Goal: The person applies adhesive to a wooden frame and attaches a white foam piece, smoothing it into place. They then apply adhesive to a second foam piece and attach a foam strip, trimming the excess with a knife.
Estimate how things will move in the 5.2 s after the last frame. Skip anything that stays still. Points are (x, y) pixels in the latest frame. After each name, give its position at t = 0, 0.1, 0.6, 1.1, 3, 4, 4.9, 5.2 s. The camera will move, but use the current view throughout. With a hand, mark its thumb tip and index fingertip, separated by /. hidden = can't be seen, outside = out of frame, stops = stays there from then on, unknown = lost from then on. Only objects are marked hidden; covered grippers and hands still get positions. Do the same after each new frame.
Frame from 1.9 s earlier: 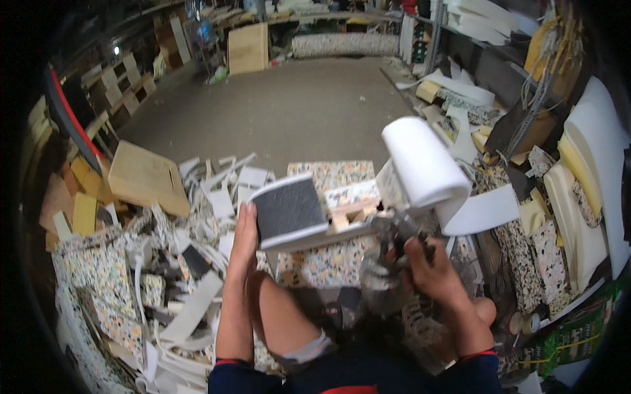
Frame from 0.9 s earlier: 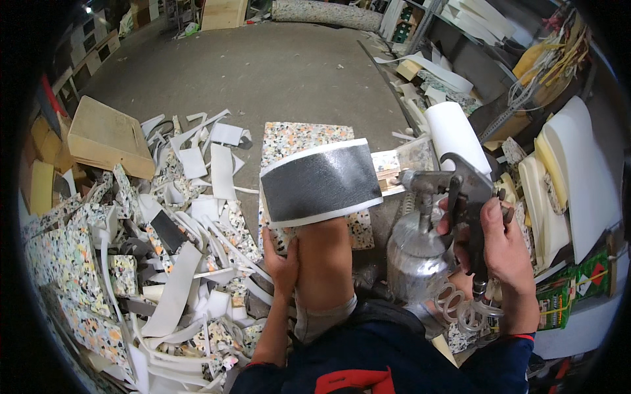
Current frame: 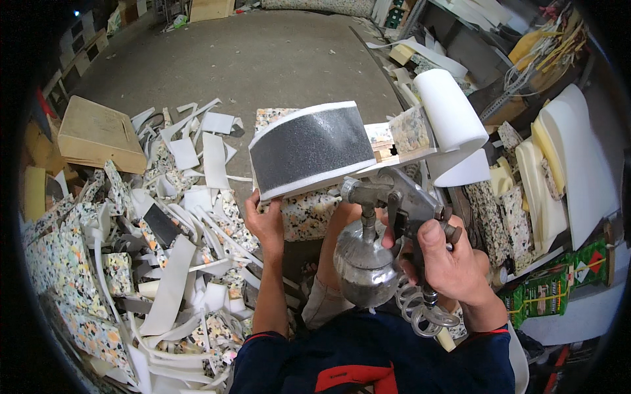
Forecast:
metal spray gun with cup: (377, 234) (384, 234) (430, 229) (412, 232) (262, 266) (407, 264) (456, 237) (441, 234)
foam-padded wooden frame with gray panel: (373, 158) (372, 158) (375, 158) (371, 171) stops
long white foam sheet: (450, 110) (449, 110) (451, 110) (460, 130) stops
left hand: (277, 195)/(258, 192) (277, 195)/(258, 192) (278, 197)/(260, 192) (278, 224)/(252, 215) (179, 288)/(166, 277) (174, 277)/(161, 268) (281, 274)/(273, 263) (328, 257)/(325, 246)
right hand: (425, 220)/(389, 220) (434, 214)/(400, 221) (476, 207)/(446, 211) (464, 216)/(439, 209) (240, 288)/(284, 289) (450, 276)/(428, 270) (475, 228)/(467, 231) (443, 232)/(449, 231)

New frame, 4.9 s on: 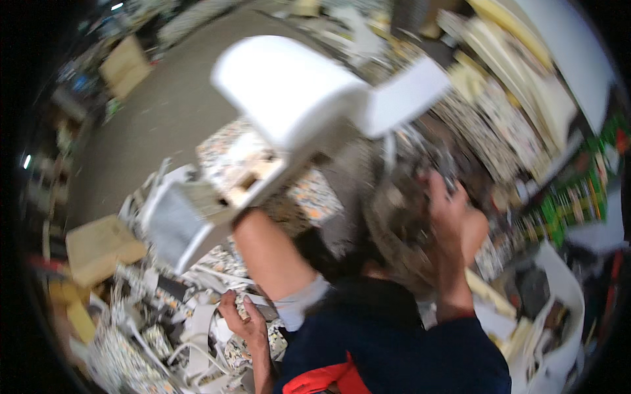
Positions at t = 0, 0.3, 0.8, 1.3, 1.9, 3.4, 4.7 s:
metal spray gun with cup: (409, 197) (415, 180) (423, 179) hidden hidden hidden (380, 214)
long white foam sheet: (301, 89) (301, 89) (301, 89) (288, 86) (256, 98) (168, 139) (171, 149)
left hand: (243, 301)/(232, 295) (269, 274)/(262, 266) (281, 266)/(269, 257) (299, 221)/(273, 200) (184, 62)/(140, 55) (179, 201)/(123, 194) (119, 212)/(72, 167)
right hand: (431, 176)/(426, 180) (419, 177)/(429, 171) (417, 182)/(436, 181) (393, 115)/(369, 117) (123, 42)/(103, 28) (303, 179)/(276, 111) (313, 167)/(249, 121)

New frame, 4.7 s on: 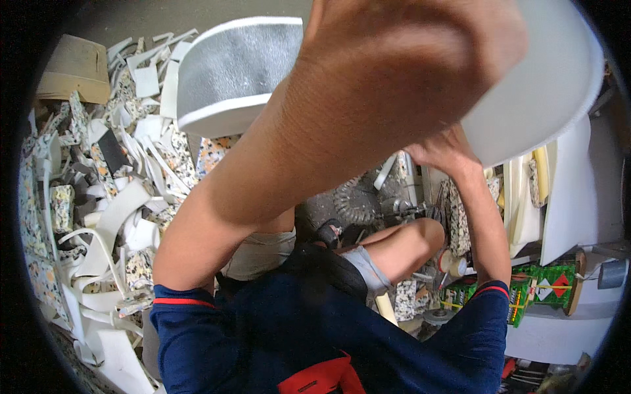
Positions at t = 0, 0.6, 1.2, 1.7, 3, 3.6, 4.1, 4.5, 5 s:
long white foam sheet: (537, 89) (516, 96) (487, 103) (476, 109) (444, 101) (441, 101) (429, 75) (417, 58) (398, 79)
left hand: (455, 8)/outside (416, 66)/outside (402, 43)/outside (376, 56)/outside (357, 60)/(360, 5) (369, 56)/(366, 3) (367, 65)/(360, 6) (378, 85)/(375, 25) (359, 41)/(329, 11)
right hand: (394, 135)/(406, 65) (395, 108)/(385, 68) (390, 104)/(377, 79) (387, 106)/(377, 82) (377, 119)/(366, 89) (379, 119)/(372, 91) (382, 119)/(369, 90) (382, 105)/(375, 80) (367, 92)/(364, 72)

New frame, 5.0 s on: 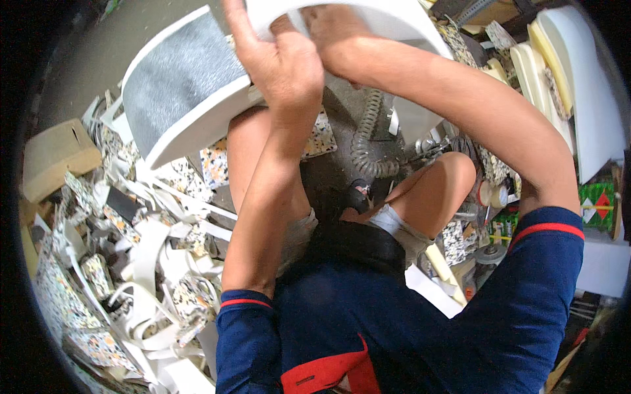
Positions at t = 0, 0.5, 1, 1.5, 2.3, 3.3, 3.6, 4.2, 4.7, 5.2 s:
long white foam sheet: (365, 15) (363, 8) (350, 2) outside (344, 17) (368, 28) (363, 32) (357, 36) outside outside
left hand: outside outside (322, 23)/outside (331, 29)/outside unknown
right hand: (335, 41)/(322, 22) (336, 138)/(336, 77) (302, 95)/(313, 34) (456, 19)/(423, 2) (320, 85)/(310, 50) (302, 86)/(287, 53) (277, 84)/(259, 52) (277, 82)/(257, 47) (267, 91)/(258, 56) (285, 102)/(281, 67)

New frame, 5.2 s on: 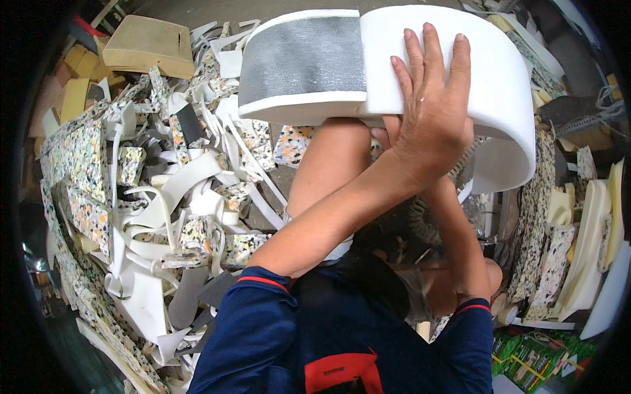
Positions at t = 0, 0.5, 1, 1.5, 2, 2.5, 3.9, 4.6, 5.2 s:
long white foam sheet: (478, 69) (488, 75) (469, 81) (475, 79) (454, 76) (485, 64) (480, 77) (473, 75) (460, 72)
left hand: (452, 107)/(455, 44) (451, 112)/(447, 58) (440, 127)/(439, 75) (418, 134)/(422, 92) (413, 139)/(403, 82) (413, 139)/(401, 83) (404, 150)/(398, 92) (388, 209)/(393, 170) (356, 222)/(361, 203)
right hand: (385, 133)/(397, 101) (411, 110)/(401, 82) (385, 105)/(382, 85) (396, 88)/(387, 58) (418, 176)/(422, 154) (391, 40)/(392, 20) (354, 66)/(364, 34) (389, 131)/(397, 84) (381, 111)/(370, 64)

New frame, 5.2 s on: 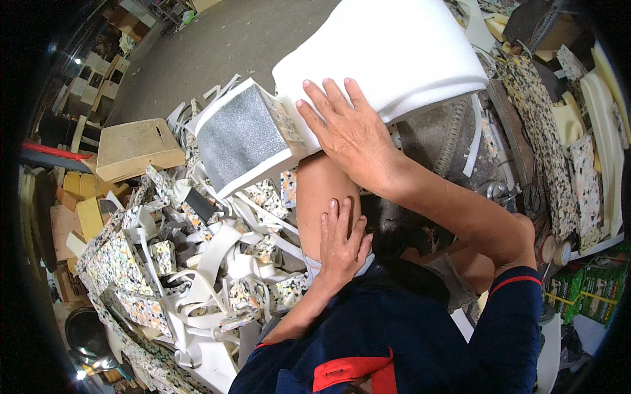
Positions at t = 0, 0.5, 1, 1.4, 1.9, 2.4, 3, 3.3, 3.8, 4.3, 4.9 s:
long white foam sheet: (385, 59) (387, 67) (378, 72) (376, 69) (377, 70) (377, 58) (422, 87) (396, 98) (379, 107) (350, 104) (365, 95)
left hand: (367, 237)/(364, 219) (370, 237)/(365, 218) (357, 233)/(360, 218) (358, 233)/(360, 217) (363, 234)/(362, 218) (346, 245)/(343, 230) (363, 79)/outside (329, 59)/(337, 7) (302, 129)/(305, 44) (254, 126)/(245, 53) (256, 123)/(244, 32)
right hand: (336, 135)/(303, 100) (326, 138)/(296, 106) (365, 189)/(366, 152) (347, 154)/(347, 122) (333, 167)/(345, 128) (332, 164)/(337, 121) (322, 148)/(315, 128) (316, 152)/(314, 114) (300, 157)/(297, 118) (299, 160)/(298, 124) (293, 176)/(300, 123)

